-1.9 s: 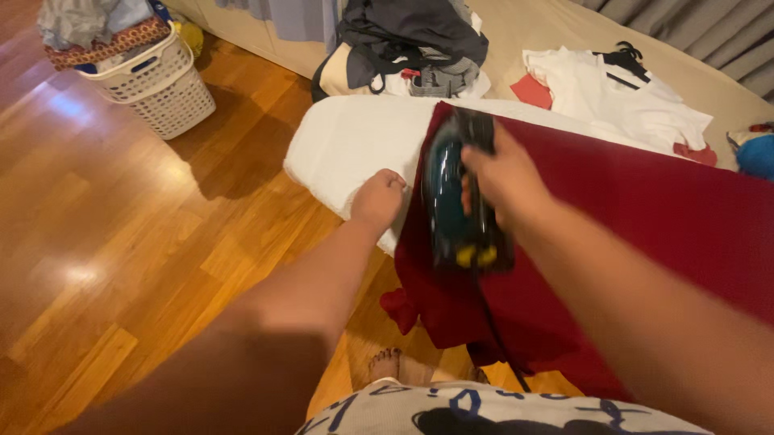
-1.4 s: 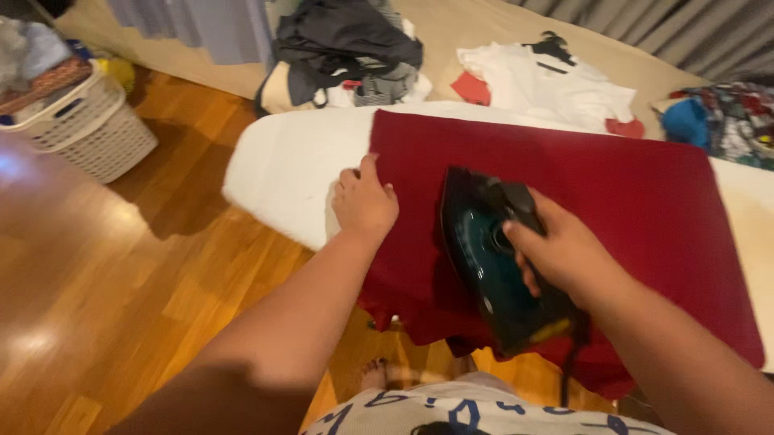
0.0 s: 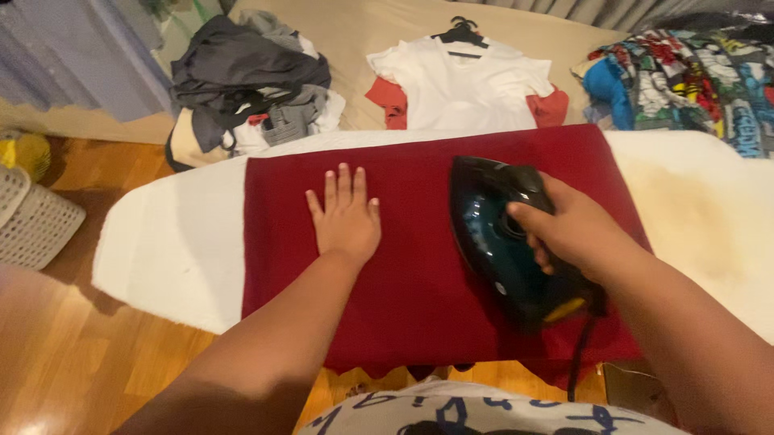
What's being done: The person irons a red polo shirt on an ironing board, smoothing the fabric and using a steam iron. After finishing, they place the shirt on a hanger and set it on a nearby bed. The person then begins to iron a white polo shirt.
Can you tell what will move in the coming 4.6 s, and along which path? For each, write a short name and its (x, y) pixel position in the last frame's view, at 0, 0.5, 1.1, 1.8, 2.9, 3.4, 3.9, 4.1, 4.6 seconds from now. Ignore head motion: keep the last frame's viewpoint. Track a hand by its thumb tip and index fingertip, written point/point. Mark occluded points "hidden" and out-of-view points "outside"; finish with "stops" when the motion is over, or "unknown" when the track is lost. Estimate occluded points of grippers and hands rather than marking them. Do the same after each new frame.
dark teal steam iron: (518, 242) (552, 232) (599, 236) (713, 215) hidden hidden (725, 215) stops
red polo shirt: (429, 254) (429, 254) (429, 254) (429, 254) (510, 260) (458, 228) (442, 259) (443, 258) (433, 261)
left hand: (374, 200)/(359, 169) (376, 201)/(360, 168) (477, 198)/(468, 167) (495, 191)/(485, 158) (365, 153)/(384, 153) (318, 125)/(273, 107) (280, 194)/(265, 201) (290, 227)/(296, 244) (297, 243)/(274, 224)
right hand: (507, 209)/(510, 192) (545, 194)/(547, 177) (601, 200)/(598, 182) (732, 179)/(738, 179) (649, 95)/(646, 106) (587, 105)/(594, 95) (518, 246)/(521, 213) (497, 263)/(510, 230) (490, 310)/(495, 293)

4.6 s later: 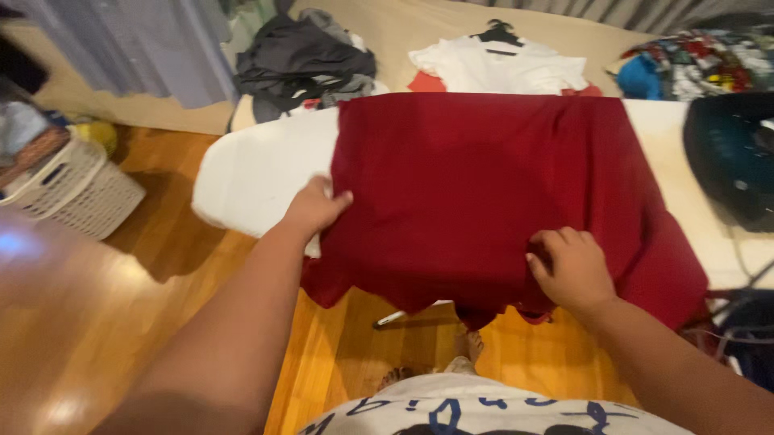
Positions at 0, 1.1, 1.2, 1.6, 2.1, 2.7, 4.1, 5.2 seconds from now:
dark teal steam iron: (738, 157) (738, 157) (738, 157) (738, 157) (738, 157) (766, 173) (567, 225) (399, 217)
red polo shirt: (478, 205) (489, 216) (488, 215) (517, 219) (541, 204) (509, 216) (464, 206) (512, 179)
left hand: (349, 194)/(327, 180) (504, 173)/(515, 152) (544, 181)/(553, 169) (627, 166)/(633, 144) (645, 135)/(633, 116) (633, 108)/(619, 103) (431, 187)/(417, 158) (329, 243)/(312, 251)
right hand: (531, 255)/(535, 240) (648, 262)/(672, 240) (663, 269)/(708, 260) (704, 305)/(732, 305) (713, 289)/(715, 285) outside (587, 184)/(585, 185) (370, 191)/(368, 169)

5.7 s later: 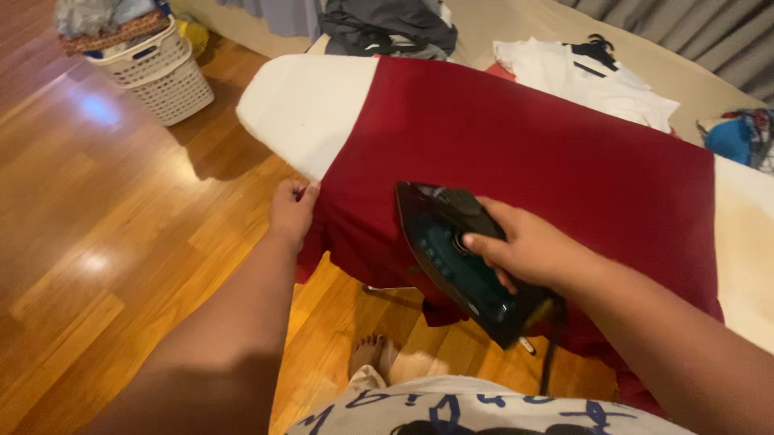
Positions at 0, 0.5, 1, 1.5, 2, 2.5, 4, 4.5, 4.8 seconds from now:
dark teal steam iron: (472, 260) (404, 224) (401, 149) (365, 171) (396, 144) (472, 159) outside outside outside
red polo shirt: (520, 187) (544, 189) (531, 193) (528, 197) (527, 210) (556, 221) (556, 221) (556, 221) (563, 226)
left hand: (314, 186)/(307, 196) (314, 183)/(311, 184) (354, 162)/(357, 165) (355, 166)/(360, 173) (352, 167)/(356, 177) (395, 149)/(374, 148) (638, 234)/(643, 216) (611, 234)/(620, 217) (518, 195)/(525, 181)
right hand: (462, 241)/(459, 204) (396, 206)/(395, 173) (411, 110)/(422, 108) (389, 147)/(403, 137) (412, 123)/(417, 114) (463, 141)/(470, 125) (770, 253)/outside outside (686, 304)/(712, 304)

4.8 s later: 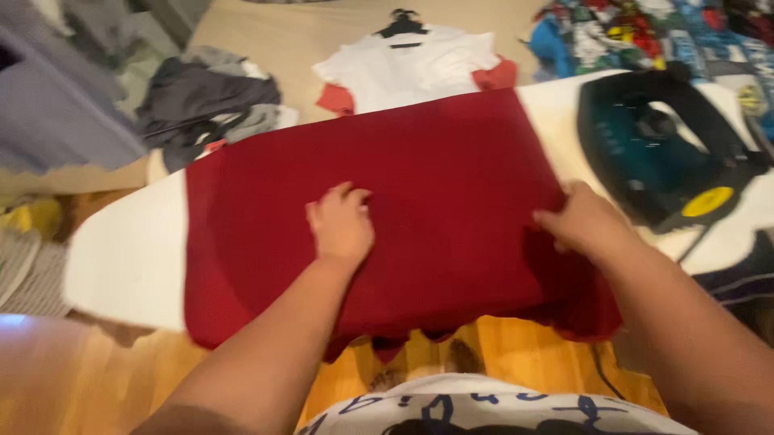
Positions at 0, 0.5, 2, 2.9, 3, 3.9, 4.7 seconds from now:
red polo shirt: (393, 224) (386, 229) (374, 108) (388, 189) (389, 190) (365, 202) (399, 199)
left hand: (363, 207)/(364, 191) (278, 219)/(282, 222) (241, 135)/(227, 101) (248, 227)/(238, 211) (223, 228)/(191, 214) (402, 293)/(400, 280) (407, 292)/(406, 288)
right hand: (540, 219)/(562, 204) (515, 141)/(510, 146) outside (463, 253)/(444, 227) (474, 256)/(452, 230) (489, 240)/(482, 215) (680, 128)/(684, 76)

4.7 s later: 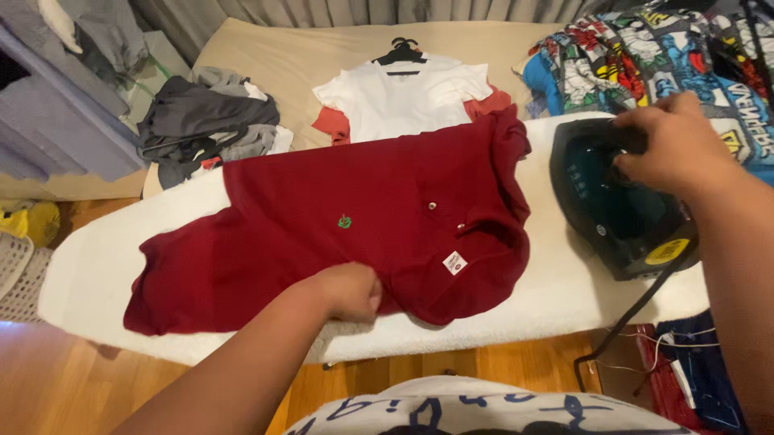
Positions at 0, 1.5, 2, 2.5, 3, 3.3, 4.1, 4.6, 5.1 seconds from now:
dark teal steam iron: (619, 193) (212, 355) (238, 330) (199, 302) (194, 347) (148, 291) (118, 308) (127, 355) (73, 373)
red polo shirt: (351, 230) (307, 222) (305, 235) (328, 226) (329, 232) (332, 216) (282, 228) (284, 221) (266, 235)
left hand: (363, 318)/(363, 314) (222, 276)/(187, 243) (188, 275)/(179, 238) (268, 290)/(266, 289) (249, 223)/(240, 212) (227, 238)/(207, 239) (184, 297)/(183, 295) (183, 279)/(180, 275) (155, 295)/(165, 296)
right hand: (625, 167)/(626, 119) (328, 272)/(340, 261) (351, 250)/(366, 262) (297, 236)/(309, 241) (333, 294)/(336, 282) (260, 236)/(270, 238) (210, 241)/(226, 244) (270, 280)/(275, 264) (219, 303)/(221, 288)

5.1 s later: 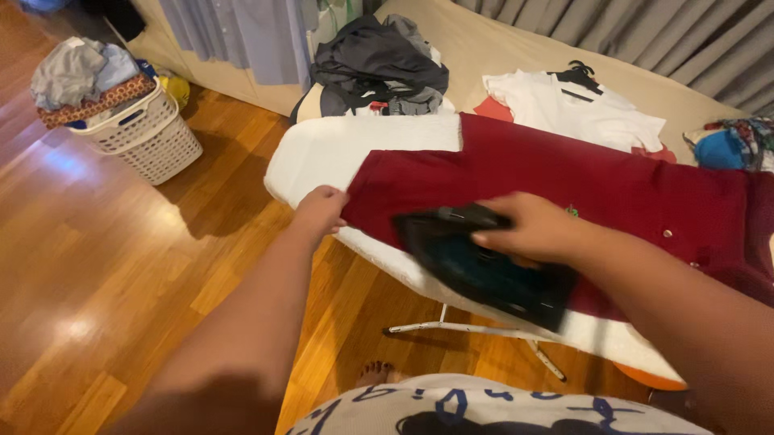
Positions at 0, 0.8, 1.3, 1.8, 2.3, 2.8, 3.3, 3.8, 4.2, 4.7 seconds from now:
dark teal steam iron: (490, 263) (558, 299) (503, 244) (522, 256) (501, 240) (471, 252) (654, 378) outside outside (661, 425)
red polo shirt: (568, 203) (593, 211) (597, 214) (591, 200) (582, 199) (613, 218) (598, 219) (598, 219) (629, 220) (615, 222)
left hand: (346, 197)/(346, 201) (414, 148)/(413, 151) (433, 151)/(436, 153) (407, 170)/(404, 145) (393, 188)/(381, 175) (377, 178)/(371, 186) (484, 223)/(484, 214) (548, 277)/(541, 265) (666, 342)/(680, 335) (690, 327)/(691, 311)
right hand: (477, 243)/(465, 227) (553, 274)/(550, 250) (501, 212)/(502, 212) (521, 226)/(525, 227) (494, 208)/(501, 210) (464, 234)/(455, 210) (667, 342)/(678, 362) (694, 419)/(695, 399) outside/(716, 419) (679, 409)/(682, 386)

